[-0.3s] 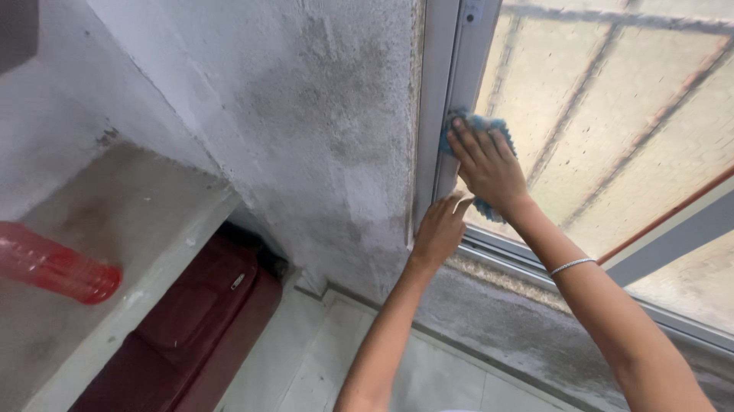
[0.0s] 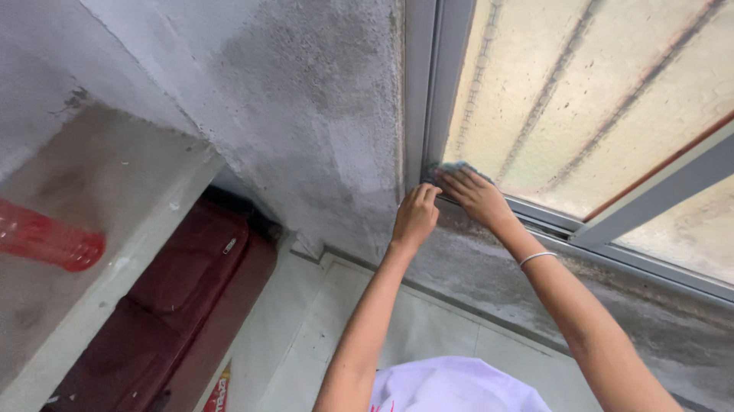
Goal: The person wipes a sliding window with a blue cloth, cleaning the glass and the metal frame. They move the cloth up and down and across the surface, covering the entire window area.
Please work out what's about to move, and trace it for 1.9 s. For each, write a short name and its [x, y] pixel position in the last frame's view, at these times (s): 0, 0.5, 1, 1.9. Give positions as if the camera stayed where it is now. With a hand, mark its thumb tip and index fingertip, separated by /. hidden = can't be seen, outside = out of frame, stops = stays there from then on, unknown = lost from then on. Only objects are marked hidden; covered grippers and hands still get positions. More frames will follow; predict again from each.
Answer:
blue cleaning cloth: [462, 174] [549, 208] [496, 220] [611, 150]
left hand: [433, 205]/[439, 191] [464, 225]/[471, 190] [434, 213]/[442, 180] [537, 194]/[564, 159]
right hand: [459, 194]/[440, 173] [550, 227]/[538, 205] [464, 200]/[467, 177] [625, 151]/[632, 140]

